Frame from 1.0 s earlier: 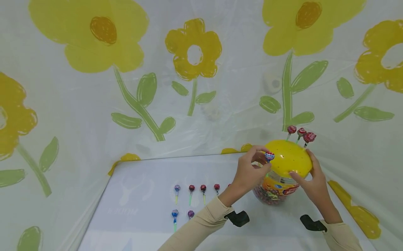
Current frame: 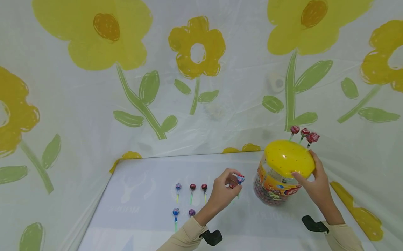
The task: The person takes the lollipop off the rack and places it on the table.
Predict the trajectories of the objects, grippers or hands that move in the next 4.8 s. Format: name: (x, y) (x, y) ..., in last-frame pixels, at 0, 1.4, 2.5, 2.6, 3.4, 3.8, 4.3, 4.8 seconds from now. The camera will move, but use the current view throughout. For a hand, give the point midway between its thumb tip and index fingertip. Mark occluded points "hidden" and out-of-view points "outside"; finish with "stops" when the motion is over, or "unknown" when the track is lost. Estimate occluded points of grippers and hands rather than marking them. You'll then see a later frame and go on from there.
blue lollipop with green stick: (240, 179) (207, 211) (208, 217) (208, 217) (208, 217) (208, 217) hidden hidden
left hand: (240, 181) (208, 214) (212, 202) (214, 196) (236, 162) (245, 154) (257, 144) (267, 135)

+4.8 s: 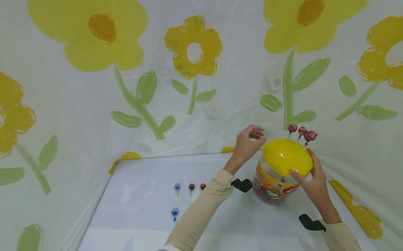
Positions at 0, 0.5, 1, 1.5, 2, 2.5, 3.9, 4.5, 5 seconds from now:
red lollipop with green stick: (292, 128) (292, 128) (294, 128) (293, 129) (290, 120) (277, 128) (233, 180) (220, 200) (218, 211)
left hand: (265, 134) (283, 129) (293, 128) (295, 128) (292, 120) (278, 129) (234, 181) (221, 202) (220, 212)

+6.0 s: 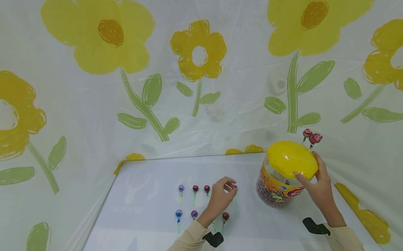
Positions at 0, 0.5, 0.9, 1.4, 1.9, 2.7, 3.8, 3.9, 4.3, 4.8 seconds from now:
red and green wrapped lollipop: (307, 133) (307, 133) (307, 133) (307, 133) (307, 133) (304, 130) (269, 148) (265, 152) (256, 164) (244, 183)
left hand: (236, 187) (252, 163) (261, 154) (276, 140) (296, 133) (307, 130) (274, 149) (271, 153) (259, 165) (247, 184)
right hand: (305, 163) (305, 163) (305, 163) (305, 163) (304, 162) (303, 160) (308, 171) (307, 170) (305, 165) (302, 160)

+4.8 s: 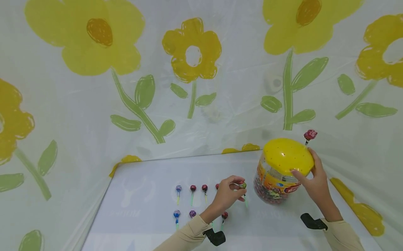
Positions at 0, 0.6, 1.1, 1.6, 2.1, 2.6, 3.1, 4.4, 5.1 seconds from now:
red and green wrapped lollipop: (242, 185) (237, 205) (238, 213) (235, 218) stops
red lollipop with yellow stick: (309, 135) (309, 135) (309, 135) (309, 135) (309, 135) (309, 135) (309, 135) (309, 141) (292, 133)
left hand: (246, 186) (239, 207) (240, 215) (240, 209) (246, 179) (256, 162) (272, 146) (316, 140) (301, 132)

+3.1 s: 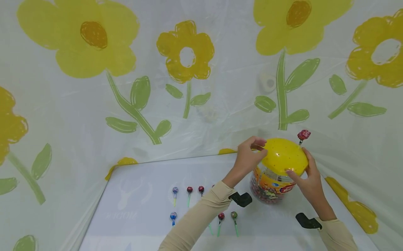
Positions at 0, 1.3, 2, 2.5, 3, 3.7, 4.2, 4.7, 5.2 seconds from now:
red lollipop with yellow stick: (303, 135) (302, 140) (285, 133) (266, 144) (233, 149) (191, 169) (169, 182) (160, 191) (159, 193)
left hand: (266, 147) (309, 139) (293, 132) (274, 144) (240, 149) (195, 169) (172, 182) (162, 191) (159, 193)

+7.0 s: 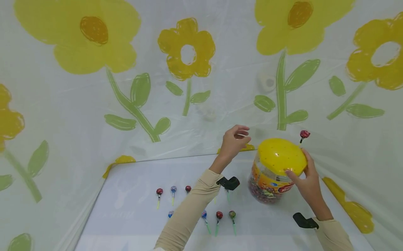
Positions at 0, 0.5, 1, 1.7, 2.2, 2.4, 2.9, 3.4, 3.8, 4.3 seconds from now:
pink-red wrapped lollipop: (305, 135) (305, 135) (305, 135) (304, 135) (305, 123) (302, 122) (290, 132) (258, 147) (230, 158) (207, 173)
left hand: (249, 134) (280, 131) (302, 130) (308, 135) (308, 120) (305, 121) (293, 132) (260, 148) (232, 160) (209, 174)

